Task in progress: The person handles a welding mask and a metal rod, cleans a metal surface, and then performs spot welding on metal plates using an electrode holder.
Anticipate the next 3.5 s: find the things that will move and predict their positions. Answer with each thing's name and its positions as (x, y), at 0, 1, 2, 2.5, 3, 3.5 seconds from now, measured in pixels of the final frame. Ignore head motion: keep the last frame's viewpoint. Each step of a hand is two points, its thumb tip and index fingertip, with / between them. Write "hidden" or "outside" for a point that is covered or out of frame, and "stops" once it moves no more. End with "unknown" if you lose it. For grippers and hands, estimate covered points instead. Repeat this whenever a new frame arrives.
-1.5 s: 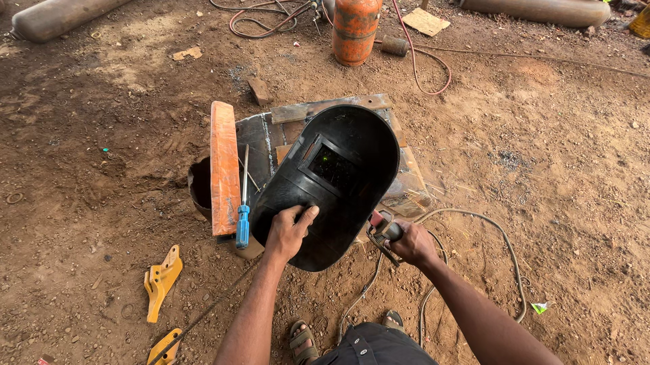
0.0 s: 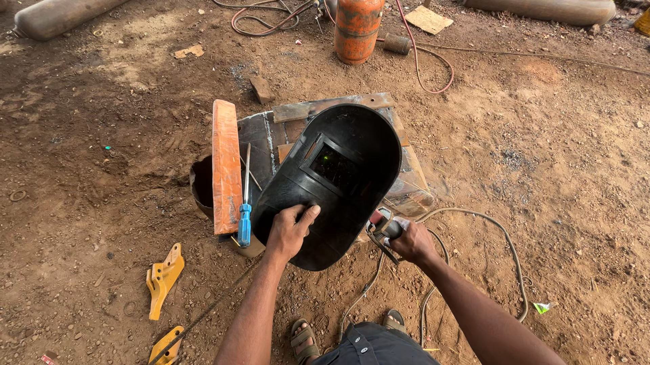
black welding mask: (328, 186) (327, 186) (327, 186) (324, 186) (323, 185) (301, 177)
left hand: (317, 206)/(309, 228) (315, 206)/(308, 228) (315, 206)/(309, 228) (314, 207)/(310, 227) (312, 207)/(307, 228) (293, 200)/(294, 218)

